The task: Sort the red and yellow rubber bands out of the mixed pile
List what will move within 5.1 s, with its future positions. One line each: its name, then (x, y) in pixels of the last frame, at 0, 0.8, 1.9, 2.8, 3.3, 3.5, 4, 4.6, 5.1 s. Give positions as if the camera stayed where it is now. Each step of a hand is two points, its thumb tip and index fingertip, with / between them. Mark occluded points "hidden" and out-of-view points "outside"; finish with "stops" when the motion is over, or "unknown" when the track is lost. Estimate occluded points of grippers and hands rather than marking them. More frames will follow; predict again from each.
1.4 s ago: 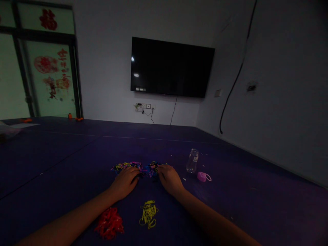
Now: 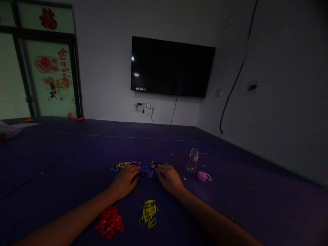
right hand: (159, 172)/(156, 176) (158, 174)/(154, 176) (158, 175)/(154, 177) (157, 175)/(155, 179) (157, 174)/(155, 179) (156, 175)/(155, 179) (156, 174)/(153, 178) (155, 179)/(151, 184) (153, 186)/(149, 191)

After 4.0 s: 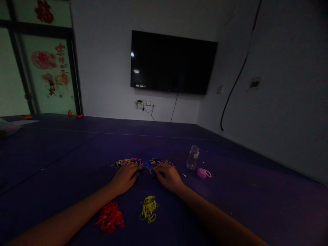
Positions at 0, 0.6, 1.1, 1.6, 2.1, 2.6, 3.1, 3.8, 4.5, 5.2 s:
right hand: (156, 171)/(153, 175) (155, 176)/(151, 181) (153, 182)/(149, 187) (152, 183)/(146, 189) (152, 183)/(147, 189) (155, 173)/(151, 177) (158, 169)/(158, 172) stops

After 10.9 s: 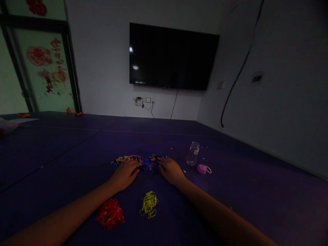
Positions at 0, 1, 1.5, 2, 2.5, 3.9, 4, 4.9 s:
right hand: (159, 167)/(157, 167) (156, 168)/(154, 170) (158, 165)/(154, 166) (148, 193)/(147, 201) (153, 178)/(152, 182) (150, 174)/(142, 168) (150, 174)/(143, 167) (150, 175)/(142, 170)

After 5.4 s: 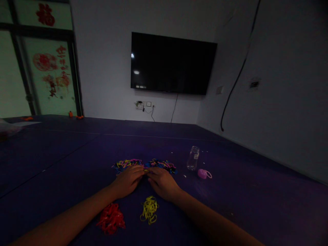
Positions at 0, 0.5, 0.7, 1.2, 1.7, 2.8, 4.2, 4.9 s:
yellow rubber band: (146, 171) (150, 177) (151, 190) hidden hidden hidden hidden hidden
right hand: (149, 181)/(144, 177) (153, 178)/(151, 185) (153, 185)/(154, 194) (151, 182)/(153, 192) (165, 166)/(162, 169) (158, 170)/(153, 164) (156, 172)/(152, 167) (153, 178)/(146, 172)

